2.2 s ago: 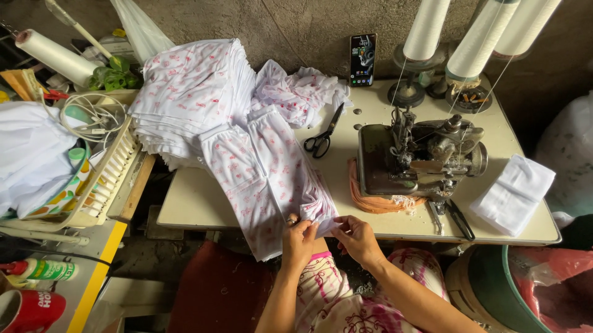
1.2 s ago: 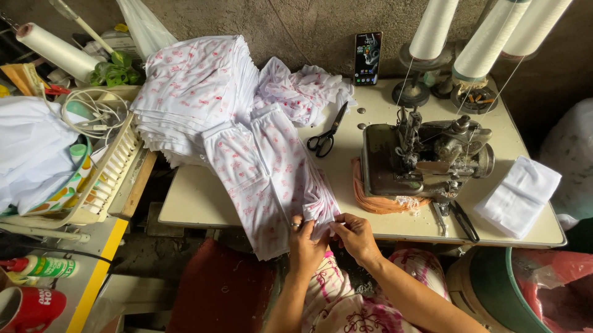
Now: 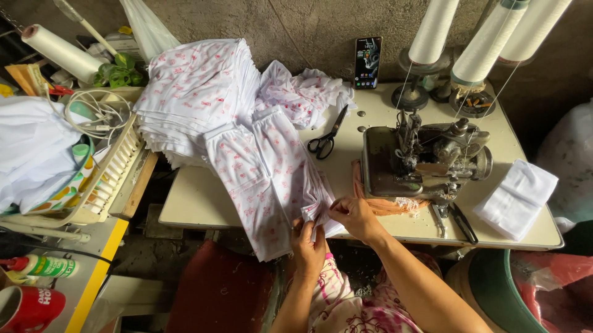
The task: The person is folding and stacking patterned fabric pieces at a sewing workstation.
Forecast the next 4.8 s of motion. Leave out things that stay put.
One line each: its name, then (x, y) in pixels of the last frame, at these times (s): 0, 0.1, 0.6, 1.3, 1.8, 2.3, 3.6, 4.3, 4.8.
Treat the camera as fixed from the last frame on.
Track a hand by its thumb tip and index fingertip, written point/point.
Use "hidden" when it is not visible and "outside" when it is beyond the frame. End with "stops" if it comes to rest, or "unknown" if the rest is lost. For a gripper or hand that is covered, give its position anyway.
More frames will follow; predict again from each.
stack of pink-patterned white pants: (270, 182) (271, 183) (270, 183) (271, 182) (271, 182) (271, 182) (264, 171) (261, 186) (279, 180)
left hand: (319, 225)/(318, 223) (326, 225)/(319, 222) (308, 225)/(306, 221) (327, 230)/(324, 228) (323, 224)/(323, 225) (315, 225)/(319, 224) (271, 232)/(253, 209) (257, 237)/(237, 227) (189, 117)/(178, 99)
right hand: (328, 213)/(331, 217) (325, 213)/(325, 217) (325, 210)/(324, 213) (339, 237)/(351, 232) (332, 224)/(337, 221) (332, 220)/(337, 217) (294, 163)/(291, 162) (295, 178)/(293, 182) (325, 54)/(315, 47)

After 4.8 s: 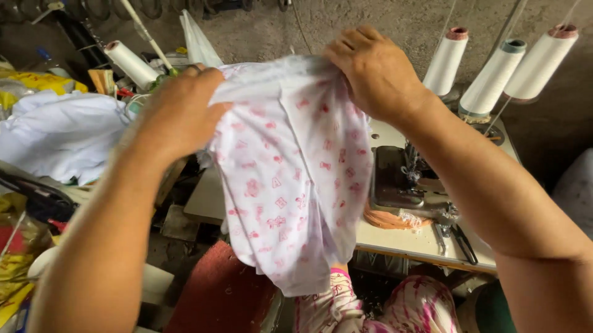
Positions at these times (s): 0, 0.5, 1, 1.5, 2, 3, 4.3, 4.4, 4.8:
stack of pink-patterned white pants: (292, 171) (281, 61) (317, 232) (300, 134) (339, 314) (303, 189) (303, 181) stops
left hand: (229, 112)/(223, 98) (188, 52)/(195, 27) (237, 171)/(245, 178) (234, 242)/(250, 242) outside (269, 125)/(271, 121) (273, 190)/(268, 191) (266, 196)/(257, 194) (276, 206)/(275, 192)

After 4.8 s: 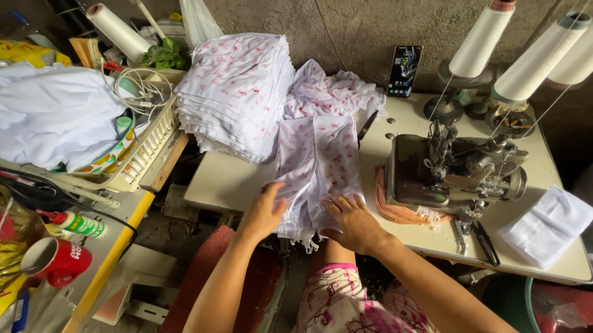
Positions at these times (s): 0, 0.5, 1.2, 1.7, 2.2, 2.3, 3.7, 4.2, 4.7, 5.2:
black thread snips: (485, 242) (485, 242) (485, 242) (485, 242) (485, 242) (485, 242) (467, 234) (430, 214) outside (580, 305)
left hand: (286, 204)/(285, 187) (275, 194)/(278, 189) (290, 218)/(285, 203) (278, 198)/(279, 195) (287, 223)/(294, 213) (289, 221)/(296, 216) (320, 247)/(308, 238) (310, 255)/(292, 243) (298, 234)/(287, 231) (306, 234)/(303, 234)
right hand: (319, 236)/(321, 202) (314, 226)/(310, 216) (314, 231)/(310, 219) (299, 218)/(302, 219) (303, 231)/(302, 232) (312, 250)/(307, 253) (460, 240)/(473, 233) (421, 214)/(430, 212) (586, 305)/outside unknown

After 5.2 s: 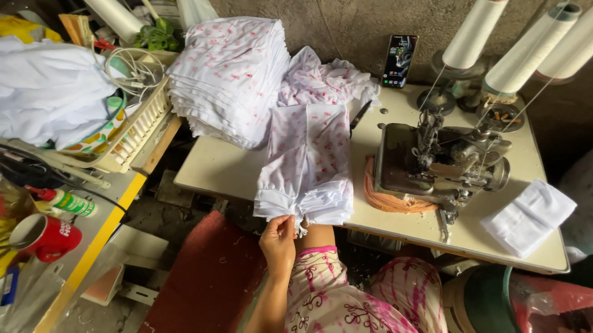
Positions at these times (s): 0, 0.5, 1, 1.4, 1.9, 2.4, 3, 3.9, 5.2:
black thread snips: (557, 291) (521, 272) (307, 206) (281, 206) (278, 204) (284, 206) (279, 206) (285, 206) (389, 287)
left hand: (294, 217)/(290, 217) (293, 210)/(289, 215) (274, 210)/(280, 223) (269, 213)/(276, 225) (271, 214)/(272, 227) (269, 215)/(269, 229) (273, 216)/(268, 232) (275, 222)/(268, 238) (391, 254)/(383, 263)

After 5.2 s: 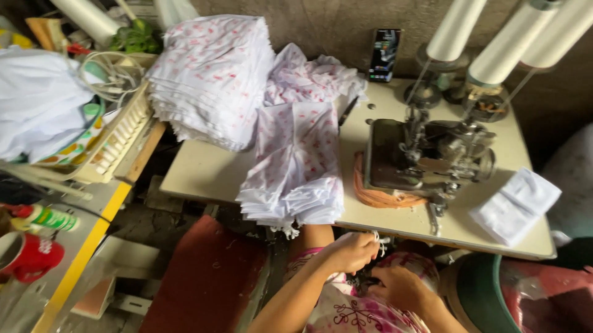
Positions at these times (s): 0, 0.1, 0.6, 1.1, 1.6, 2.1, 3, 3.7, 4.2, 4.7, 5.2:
black thread snips: (372, 281) (389, 277) (398, 273) (368, 270) (336, 267) (288, 217) (271, 211) (266, 215) (264, 218) (264, 218) (345, 284)
bunch of white fabric trimmings: (380, 243) (385, 236) (411, 210) (411, 217) stops
small tuft of white trimmings: hidden hidden hidden hidden hidden hidden hidden (261, 224) (256, 222) (258, 223) (333, 255)
left hand: (374, 249)/(367, 258) (377, 240)/(374, 256) (412, 222)/(408, 207) (294, 241)/(281, 237) (286, 220)/(287, 224) (258, 209)/(267, 224) (258, 220)/(264, 233) (254, 226)/(254, 243) (253, 230)/(253, 247) (254, 232)/(253, 250) (333, 256)/(326, 272)
right hand: (372, 288)/(381, 289) (385, 285)/(393, 284) (393, 281)/(395, 271) (376, 282)/(384, 275) (332, 276)/(337, 269) (280, 222)/(283, 211) (270, 217)/(275, 212) (266, 221)/(271, 216) (264, 222)/(268, 220) (263, 221)/(269, 218) (344, 291)/(347, 284)

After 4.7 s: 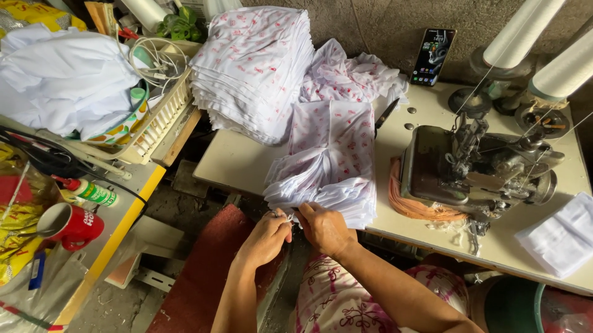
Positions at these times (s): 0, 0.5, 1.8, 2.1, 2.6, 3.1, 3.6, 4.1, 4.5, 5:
black thread snips: (297, 214) (371, 289) (393, 288) (375, 243) (323, 215) (339, 210) (355, 226) (334, 223) (358, 231) (342, 230)
small tuft of white trimmings: (292, 218) (367, 259) hidden hidden hidden hidden hidden hidden hidden hidden
left hand: (287, 226)/(285, 244) (367, 260)/(358, 276) (331, 237)/(331, 233) (320, 213)/(315, 211) (316, 214)/(315, 215) (314, 223)/(315, 225) (341, 221)/(341, 226) (335, 225)/(337, 228) (338, 252)/(328, 244) (332, 228)/(332, 231)
right hand: (297, 216)/(302, 214) (369, 296)/(373, 290) (387, 296)/(395, 288) (370, 254)/(367, 231) (331, 216)/(330, 212) (340, 215)/(344, 208) (356, 236)/(361, 227) (342, 228)/(345, 225) (362, 245)/(361, 240) (349, 240)/(352, 232)

